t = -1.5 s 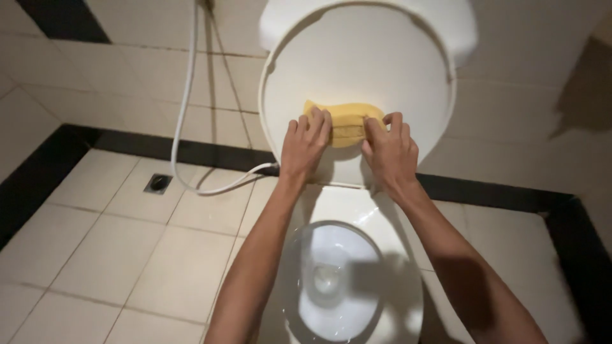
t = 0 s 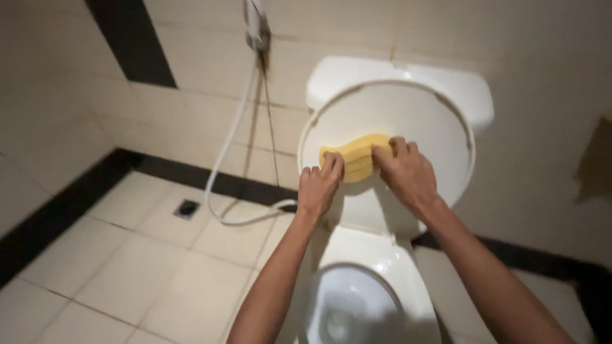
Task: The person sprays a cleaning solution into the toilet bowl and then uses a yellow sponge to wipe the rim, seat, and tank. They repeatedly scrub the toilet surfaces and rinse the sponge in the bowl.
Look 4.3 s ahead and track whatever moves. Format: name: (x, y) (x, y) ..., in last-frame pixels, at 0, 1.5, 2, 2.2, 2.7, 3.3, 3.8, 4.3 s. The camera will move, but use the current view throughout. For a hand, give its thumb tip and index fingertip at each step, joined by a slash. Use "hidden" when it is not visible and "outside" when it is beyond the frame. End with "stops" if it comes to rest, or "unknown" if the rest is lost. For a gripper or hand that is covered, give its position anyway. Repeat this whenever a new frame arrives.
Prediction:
yellow sponge: (357, 157) (376, 202) (401, 193) (432, 147) (510, 58) (512, 16) outside outside
white toilet lid: (390, 148) (390, 148) (390, 148) (390, 148) (390, 148) (390, 148) (423, 103) (423, 82)
left hand: (328, 174)/(333, 155) (345, 218)/(354, 185) (362, 217)/(377, 170) (396, 179)/(406, 119) (483, 77)/(482, 29) (424, 50)/(433, 22) (372, 61)/(370, 61) (366, 88)/(361, 80)
right hand: (385, 170)/(376, 149) (395, 220)/(400, 192) (427, 215)/(435, 186) (461, 173)/(482, 140) (527, 93)/(549, 61) (535, 63)/(544, 44) (486, 80)/(489, 63) (471, 89)/(469, 83)

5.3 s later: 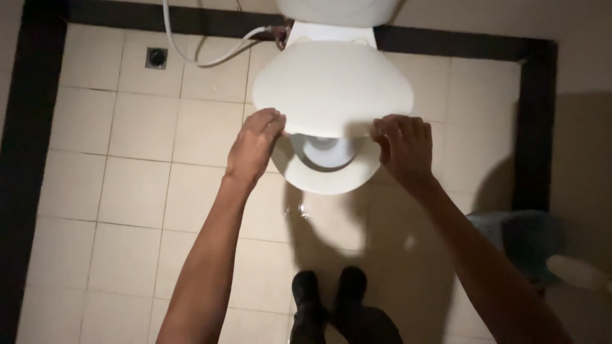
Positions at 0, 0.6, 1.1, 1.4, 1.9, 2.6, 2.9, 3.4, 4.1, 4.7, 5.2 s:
white toilet lid: (333, 89) (321, 104) (320, 109) (319, 114) outside stops
left hand: (278, 134)/(282, 120) (279, 150)/(289, 143) (287, 153)/(290, 143) (286, 157)/(288, 147) (301, 189)/(290, 165) outside unknown
right hand: (375, 133)/(380, 124) (357, 154)/(360, 149) (352, 161)/(354, 160) (351, 165)/(352, 164) (356, 190)/(368, 161) outside unknown

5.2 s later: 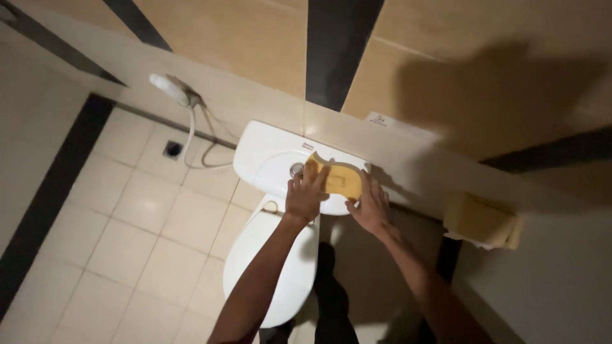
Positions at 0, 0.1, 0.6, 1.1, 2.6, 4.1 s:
yellow sponge: (338, 180) (341, 183) (335, 183) (209, 192) (48, 180) (160, 0)
left hand: (325, 196)/(326, 164) (328, 198)/(330, 165) (329, 208)/(315, 167) (219, 216)/(178, 194) (62, 214)/(3, 188) (165, 23)/(146, 14)
right hand: (347, 203)/(364, 169) (348, 207)/(362, 173) (352, 198)/(354, 161) (244, 202)/(237, 161) (77, 183)/(52, 137) (239, 20)/(247, 3)

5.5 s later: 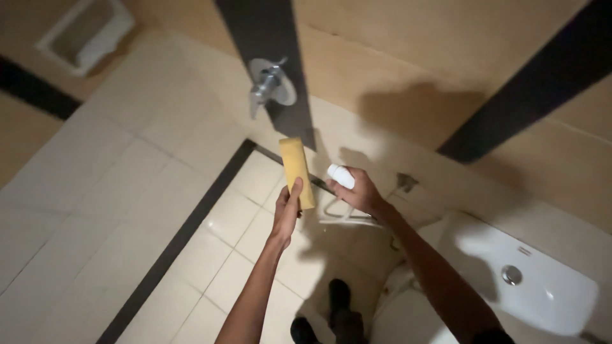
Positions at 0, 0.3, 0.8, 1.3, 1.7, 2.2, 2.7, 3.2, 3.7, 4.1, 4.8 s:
yellow sponge: (297, 172) (264, 180) (233, 203) (239, 201) (244, 195) (244, 192) (244, 180) (248, 175) (262, 179) (253, 180) (251, 180)
white bidet sprayer with hose: (340, 176) (316, 191) (280, 218) (284, 215) (281, 219) (282, 215) (270, 213) (293, 204) (287, 205) (285, 198) (279, 197)
left hand: (297, 181)/(305, 190) (251, 185)/(281, 199) (214, 208)/(254, 212) (218, 206)/(260, 208) (223, 199)/(263, 202) (224, 193)/(258, 198) (226, 182)/(259, 189) (230, 176)/(259, 182) (246, 175)/(268, 185) (244, 181)/(258, 179) (235, 167)/(257, 171)
right hand: (333, 187)/(332, 182) (306, 201)/(305, 195) (273, 227)/(277, 221) (279, 224)/(285, 216) (276, 226)/(278, 220) (274, 223)/(280, 216) (265, 219)/(267, 214) (285, 210)/(282, 198) (278, 209)/(282, 204) (276, 208)/(280, 194) (272, 205)/(274, 197)

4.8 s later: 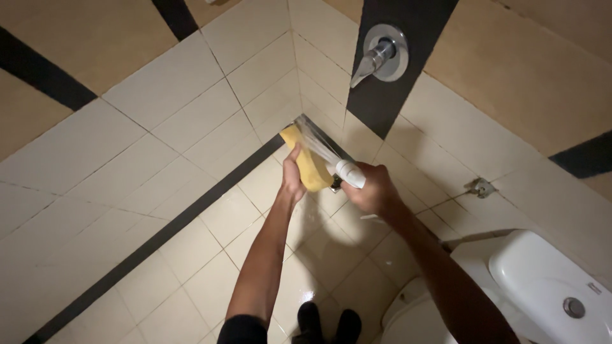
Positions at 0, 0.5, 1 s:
yellow sponge: (308, 159) (327, 165) (323, 153)
white bidet sprayer with hose: (351, 174) (360, 177) (366, 176)
left hand: (296, 143)/(314, 151) (309, 141)/(330, 144) (311, 136)/(319, 128)
right hand: (345, 180)/(347, 173) (352, 181)/(356, 174) (358, 181)/(363, 174)

